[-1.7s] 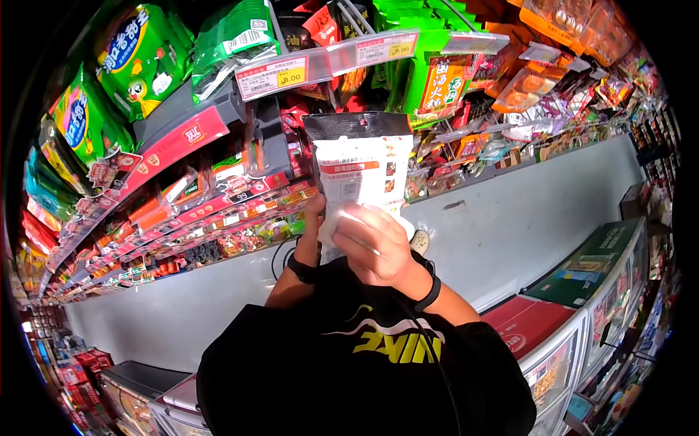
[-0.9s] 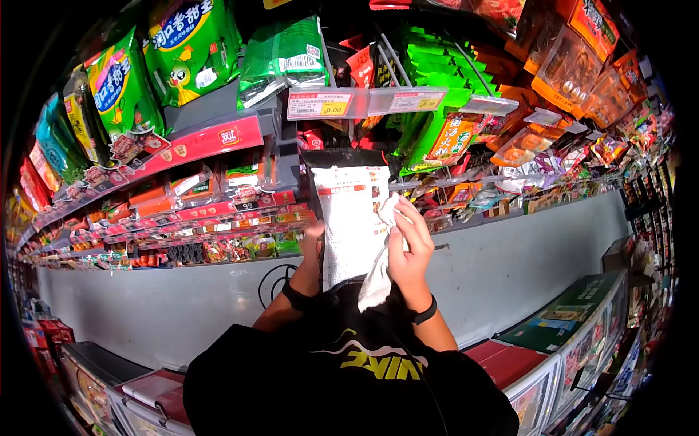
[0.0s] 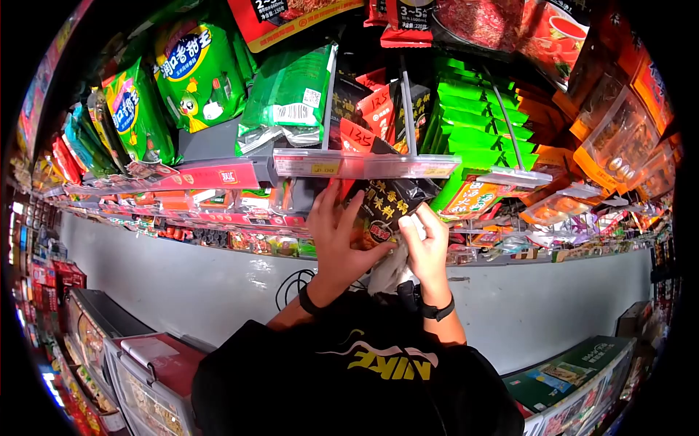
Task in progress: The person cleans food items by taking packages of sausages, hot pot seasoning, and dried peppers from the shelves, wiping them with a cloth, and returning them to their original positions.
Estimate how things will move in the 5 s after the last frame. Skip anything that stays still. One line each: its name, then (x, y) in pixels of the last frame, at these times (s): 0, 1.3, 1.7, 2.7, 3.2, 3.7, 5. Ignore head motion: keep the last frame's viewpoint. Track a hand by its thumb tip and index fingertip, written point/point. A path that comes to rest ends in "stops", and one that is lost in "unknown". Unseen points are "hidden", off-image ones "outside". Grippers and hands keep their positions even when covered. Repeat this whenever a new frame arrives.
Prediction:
black seasoning packet with white back: (380, 207) (386, 205) (387, 193) (386, 189) (388, 192) (394, 189) (397, 171)
white cloth: (393, 262) (414, 241) (403, 234) (394, 240) (396, 240) (399, 238) (391, 225)
left hand: (393, 243)/(360, 191) (373, 178)/(367, 175) (383, 175)/(374, 165) (375, 172)/(370, 162) (376, 171)/(371, 162) (376, 167)/(372, 162) (378, 152)/(370, 153)
right hand: (400, 219)/(403, 203) (420, 221)/(424, 186) (408, 210)/(414, 174) (394, 199)/(402, 177) (401, 205)/(407, 179) (401, 198)/(406, 183) (397, 189)/(404, 158)

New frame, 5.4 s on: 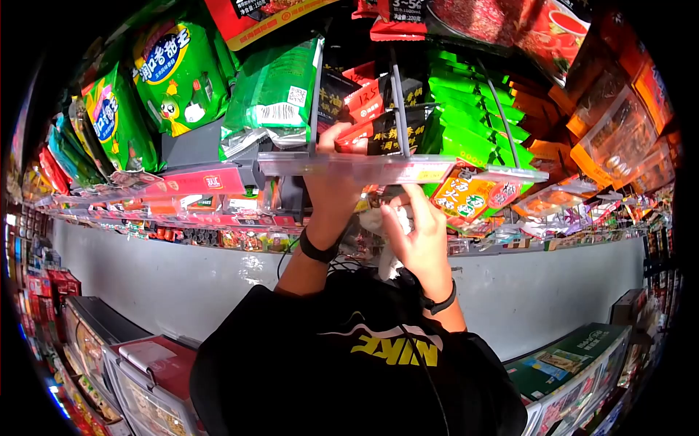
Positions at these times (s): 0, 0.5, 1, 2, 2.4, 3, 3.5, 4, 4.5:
white cloth: (387, 234) (404, 281) (445, 302) (524, 293) (486, 327) (506, 315) (512, 298) (503, 315) (503, 326)
green hot pot seasoning packet: (476, 190) (476, 190) (471, 184) (495, 279) (489, 293) (506, 289) (497, 296) (511, 283) (502, 295)
left hand: (365, 140)/(350, 132) (398, 215)/(395, 197) (445, 206)/(427, 172) (477, 297)/(468, 272) (470, 308)/(463, 281) (487, 312)/(483, 290) (489, 314)/(487, 291) (488, 307)/(486, 285) (478, 307)/(467, 280)
right hand: (387, 206)/(400, 177) (423, 248)/(427, 240) (466, 272)/(467, 266) (547, 284)/(546, 266) (483, 337)/(484, 319) (505, 303)/(518, 292) (517, 288)/(526, 270) (504, 305)/(510, 295) (507, 311)/(519, 275)

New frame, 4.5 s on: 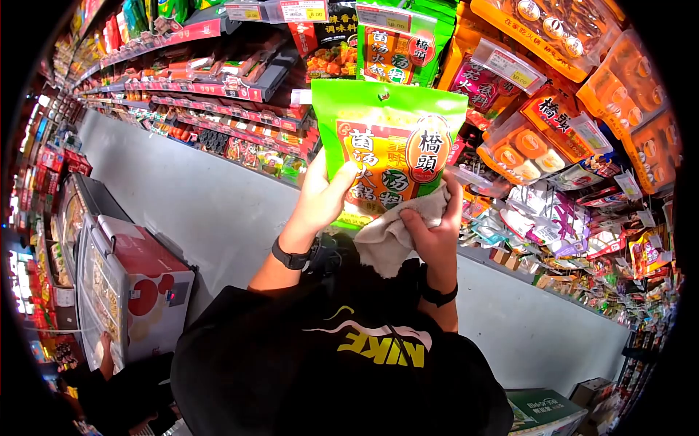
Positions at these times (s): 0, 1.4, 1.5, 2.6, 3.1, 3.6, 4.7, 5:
white cloth: (399, 231) (385, 204) (395, 202) (367, 203) (373, 200) (372, 187) (374, 150) (370, 155)
green hot pot seasoning packet: (387, 155) (376, 168) (376, 174) (357, 145) (324, 136) (338, 142) (371, 140) (360, 132)
left hand: (354, 161)/(353, 133) (373, 200)/(375, 169) (377, 202)/(378, 171) (328, 144)/(347, 133) (320, 155)/(314, 133) (336, 168)/(328, 143) (363, 174)/(362, 139) (362, 168)/(357, 137)
right hand: (406, 205)/(435, 168) (399, 177)/(401, 152) (411, 166)/(414, 144) (380, 208)/(374, 196) (375, 183)/(377, 164) (375, 184)/(374, 157) (375, 173)/(375, 151) (375, 172)/(373, 151)

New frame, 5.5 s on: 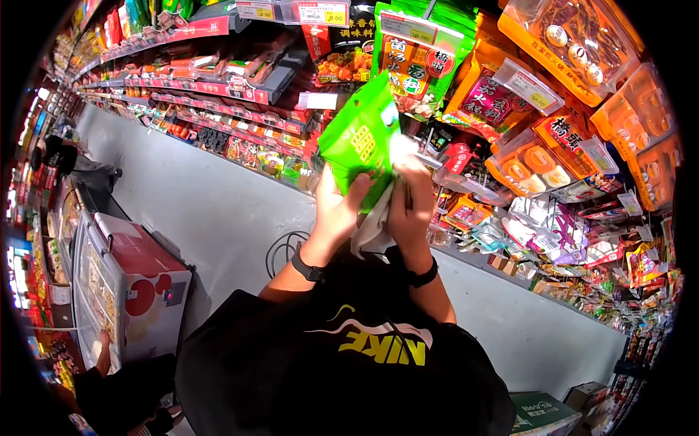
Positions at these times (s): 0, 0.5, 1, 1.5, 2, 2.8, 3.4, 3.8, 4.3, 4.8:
white cloth: (382, 207) (380, 207) (391, 201) (412, 158) (428, 126) (445, 105) (441, 106) (436, 114) (427, 131) (412, 196)
green hot pot seasoning packet: (364, 142) (386, 142) (398, 147) (405, 117) (409, 89) (413, 72) (409, 72) (415, 66) (418, 66) (416, 76)
left hand: (365, 170)/(355, 145) (387, 182)/(366, 137) (354, 138)/(352, 109) (381, 90)/(380, 77) (396, 56)/(391, 41) (426, 46)/(378, 7) (413, 46)/(380, 10) (413, 44)/outside (409, 44)/(414, 25) (421, 34)/(413, 29)
right hand: (403, 180)/(401, 161) (359, 183)/(394, 133) (404, 162)/(408, 149) (427, 116)/(433, 104) (444, 82)/(449, 85) (449, 82)/(455, 72) (444, 81)/(450, 72) (445, 81)/(457, 76) (448, 110)/(458, 102) (445, 171)/(451, 165)

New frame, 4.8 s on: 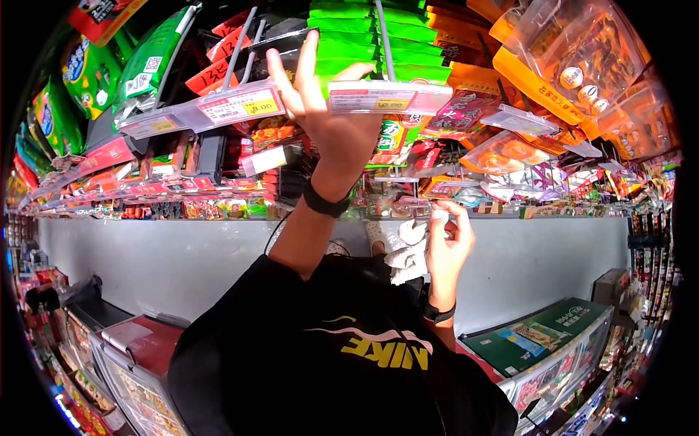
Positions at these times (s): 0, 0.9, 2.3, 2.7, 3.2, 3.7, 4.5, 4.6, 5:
white cloth: (411, 249) (492, 239) (524, 233) (485, 247) (501, 214) (458, 236) (420, 277) (444, 269) (422, 320)
orange-yellow tomato hot pot seasoning packet: (463, 109) (467, 112) (493, 210) (478, 217) (474, 221) (417, 234) (387, 262) (387, 266) (420, 253)
left hand: (377, 78)/(364, 72) (466, 135)/(440, 97) (490, 229)/(479, 218) (474, 238)/(466, 222) (473, 257)/(471, 234) (418, 271)/(408, 251) (373, 299)/(356, 278) (368, 300)/(354, 275) (397, 283)/(380, 243)
right hand: (434, 211)/(438, 202) (505, 208)/(506, 201) (553, 207)/(547, 206) (483, 270)/(496, 246) (498, 220)/(500, 199) (448, 249)/(454, 227) (404, 294)/(417, 273) (430, 279)/(437, 257) (429, 310)/(436, 283)

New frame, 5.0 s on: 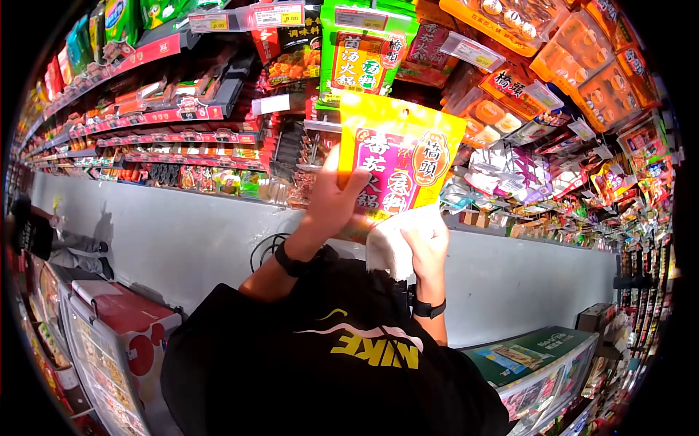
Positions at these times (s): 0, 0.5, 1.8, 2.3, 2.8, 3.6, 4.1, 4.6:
white cloth: (395, 240) (399, 217) (396, 212) (350, 225) (355, 234) (385, 219) (371, 219) (396, 191)
orange-yellow tomato hot pot seasoning packet: (395, 166) (392, 168) (384, 201) (345, 178) (344, 173) (391, 177) (367, 178) (353, 186)
left hand: (370, 167)/(358, 138) (365, 189)/(392, 172) (356, 235)/(392, 204) (299, 188)/(349, 179) (297, 178)/(345, 163) (359, 219)/(385, 189) (322, 189)/(370, 184) (311, 187)/(355, 180)
right hand: (403, 225)/(410, 200) (379, 241)/(384, 214) (377, 248)/(390, 215) (337, 257)/(342, 224) (340, 268)/(344, 239) (358, 255)/(369, 211) (347, 248)/(351, 209) (362, 216)/(375, 178)

